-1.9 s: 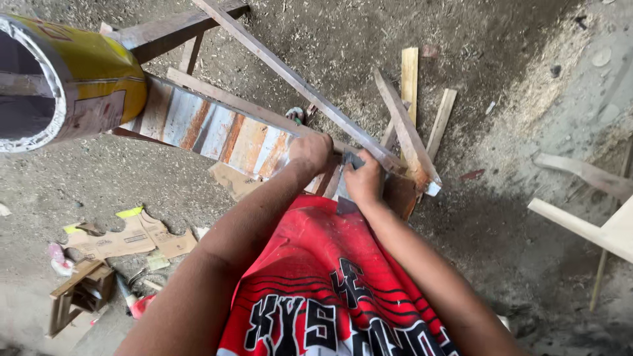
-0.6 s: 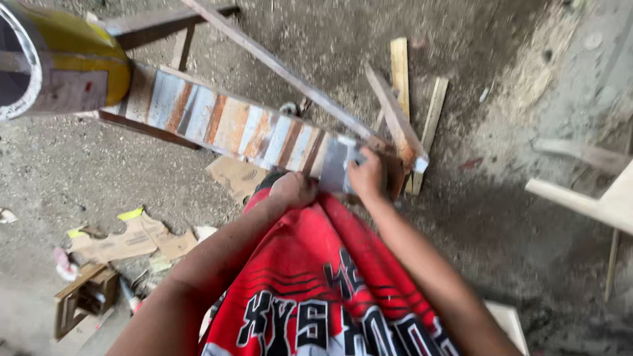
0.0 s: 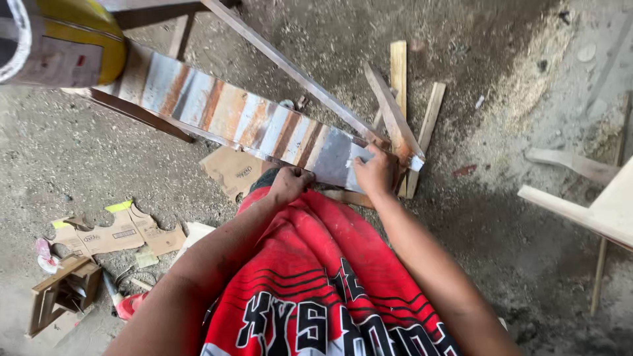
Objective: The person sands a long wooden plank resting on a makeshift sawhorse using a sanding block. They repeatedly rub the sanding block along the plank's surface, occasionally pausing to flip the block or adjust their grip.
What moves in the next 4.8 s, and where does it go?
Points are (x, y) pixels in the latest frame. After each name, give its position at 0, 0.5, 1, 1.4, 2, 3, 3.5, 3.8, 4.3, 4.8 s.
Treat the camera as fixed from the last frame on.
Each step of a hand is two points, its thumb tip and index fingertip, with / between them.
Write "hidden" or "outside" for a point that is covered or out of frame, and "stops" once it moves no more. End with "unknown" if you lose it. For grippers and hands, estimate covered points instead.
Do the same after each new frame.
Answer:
light gray metal scraper plate: (357, 165) (397, 179) (449, 282) outside outside outside (397, 342) (359, 326) (307, 180) (341, 189)
dark rectangular scraper plate: (332, 160) (299, 157) (329, 193) (290, 263) (159, 342) outside (223, 284) (194, 268) (213, 232) (327, 179)
left hand: (310, 171)/(309, 180) (266, 149)/(269, 152) (309, 177)/(312, 167) (270, 243)/(279, 220) (124, 317)/(164, 280) outside (211, 278)/(223, 259) (172, 250)/(177, 231) (195, 224)/(202, 195) (335, 190)/(342, 177)
right hand: (355, 153)/(364, 142) (408, 182)/(407, 158) (446, 290)/(460, 286) outside (326, 354)/(323, 352) outside (399, 353)/(402, 340) (351, 338)/(345, 342) (285, 194)/(303, 171) (328, 202)/(345, 178)

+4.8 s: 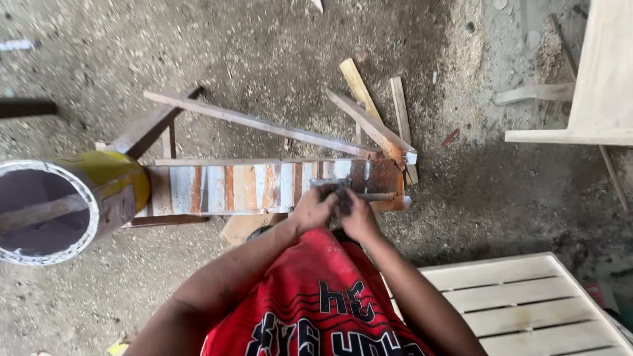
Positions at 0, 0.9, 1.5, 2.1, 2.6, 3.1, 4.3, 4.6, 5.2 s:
light gray metal scraper plate: (342, 196) (325, 178) (351, 178) (334, 176) (323, 177) (343, 181) (348, 186) (329, 173) (311, 160)
dark rectangular scraper plate: (327, 193) (314, 178) (327, 182) (321, 184) (315, 186) (322, 185) (328, 195) (320, 189) (322, 194)
left hand: (337, 199)/(338, 186) (315, 186)/(310, 160) (311, 182)/(309, 149) (312, 182)/(314, 152) (311, 181)/(317, 156) (308, 181)/(313, 151) (308, 187)/(302, 162) (306, 200)/(308, 183) (309, 209)/(310, 188)
right hand: (336, 211)/(342, 186) (330, 183)/(333, 170) (353, 181)/(354, 172) (337, 177)/(339, 166) (327, 182)/(326, 176) (343, 182)/(347, 173) (347, 190)/(348, 177) (336, 179)/(333, 168) (313, 167)/(318, 156)

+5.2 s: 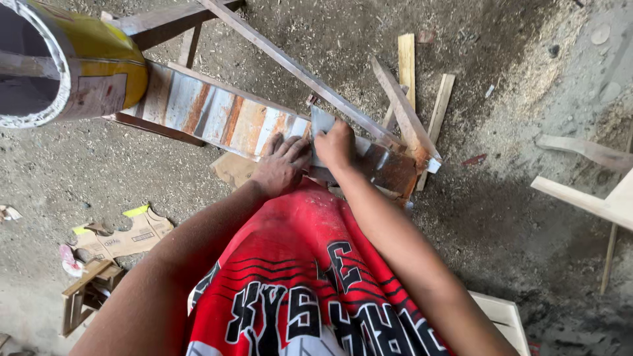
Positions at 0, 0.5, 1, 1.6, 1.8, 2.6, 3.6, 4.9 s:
light gray metal scraper plate: (321, 125) (321, 149) (334, 140) (308, 138) (361, 159) (329, 158) (318, 141) (321, 153)
dark rectangular scraper plate: (319, 165) (313, 162) (308, 160) (305, 182) (323, 164) (329, 142) (304, 133) (329, 135)
left hand: (301, 176)/(309, 153) (304, 176)/(309, 151) (287, 166)/(277, 170) (286, 193)/(286, 176) (302, 168)/(309, 144) (300, 147)/(306, 121) (299, 134)/(292, 126) (307, 123)/(309, 113)
right hand: (321, 132)/(330, 122) (329, 158)/(328, 140) (329, 141)/(345, 135) (308, 137)/(321, 133) (358, 157)/(364, 157) (344, 173)/(350, 158) (320, 152)/(324, 136) (330, 169)/(330, 156)

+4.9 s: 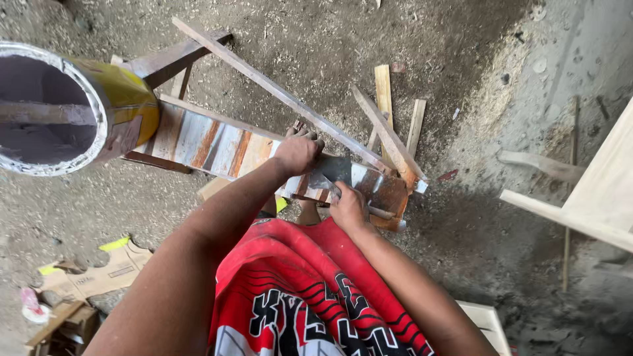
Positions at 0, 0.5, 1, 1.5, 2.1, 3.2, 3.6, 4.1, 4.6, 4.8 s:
light gray metal scraper plate: (327, 184) (316, 176) (321, 179) (310, 178) (343, 175) (310, 159) (346, 171) (330, 174) (353, 174) (403, 209)
dark rectangular scraper plate: (334, 168) (329, 162) (329, 162) (332, 165) (323, 172) (301, 167) (312, 171) (304, 176) (322, 176) (308, 177)
left hand: (315, 158)/(316, 149) (314, 150)/(314, 149) (313, 146)/(309, 146) (323, 153)/(305, 145) (318, 156)/(305, 137) (302, 182)/(298, 143) (297, 183)/(297, 156) (295, 192)/(293, 157) (308, 185)/(319, 149) (315, 179)/(309, 164)
right hand: (336, 198)/(336, 187) (323, 187)/(322, 175) (331, 192)/(332, 175) (317, 183)/(314, 168) (342, 181)/(351, 165) (312, 166)/(319, 149) (345, 166)/(357, 154) (324, 170)/(330, 155) (352, 175)/(361, 166) (401, 216)/(396, 216)

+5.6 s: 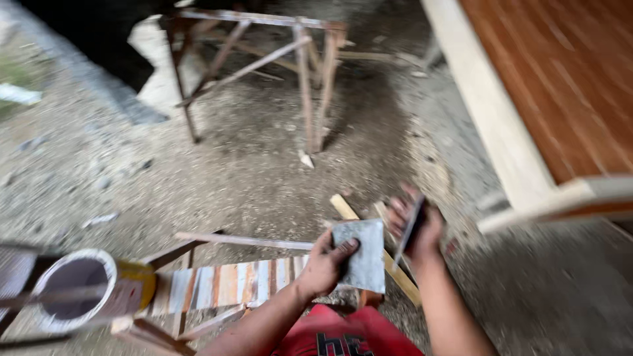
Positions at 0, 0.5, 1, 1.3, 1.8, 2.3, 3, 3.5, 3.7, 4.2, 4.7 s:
light gray metal scraper plate: (408, 230) (399, 313) outside outside outside outside outside outside outside outside outside
dark rectangular scraper plate: (358, 254) (315, 268) (321, 326) outside (463, 336) outside outside outside outside outside outside
left hand: (355, 242)/(357, 229) (312, 264)/(324, 228) (302, 353)/(326, 282) outside/(399, 330) (454, 332)/(444, 292) outside/(504, 344) outside outside/(528, 340) outside outside (404, 350)/(408, 344)
right hand: (427, 199)/(400, 186) (398, 323)/(406, 306) outside outside outside outside outside outside outside outside outside

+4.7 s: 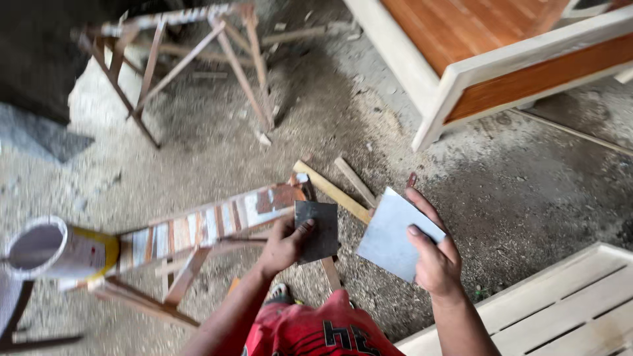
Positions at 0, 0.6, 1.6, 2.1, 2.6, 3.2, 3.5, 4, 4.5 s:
light gray metal scraper plate: (399, 235) (355, 224) (281, 214) (278, 215) (280, 216) (276, 220) (269, 222) (279, 217) (273, 222)
dark rectangular scraper plate: (318, 230) (260, 239) (270, 212) (272, 210) (266, 216) stops
left hand: (311, 221)/(321, 223) (247, 249)/(253, 244) (275, 221)/(273, 215) (277, 226)/(275, 215) (273, 222)/(274, 218) (274, 227)/(274, 224) (264, 228)/(265, 226) (270, 223)/(270, 224) (268, 229)/(268, 230)
right hand: (413, 234)/(408, 198) (354, 212)/(352, 210) (284, 215)/(278, 212) (277, 216)/(276, 213) (284, 219)/(278, 214) (278, 222)/(276, 219) (269, 225)/(269, 221) (280, 219)/(277, 215) (274, 223)/(271, 221)

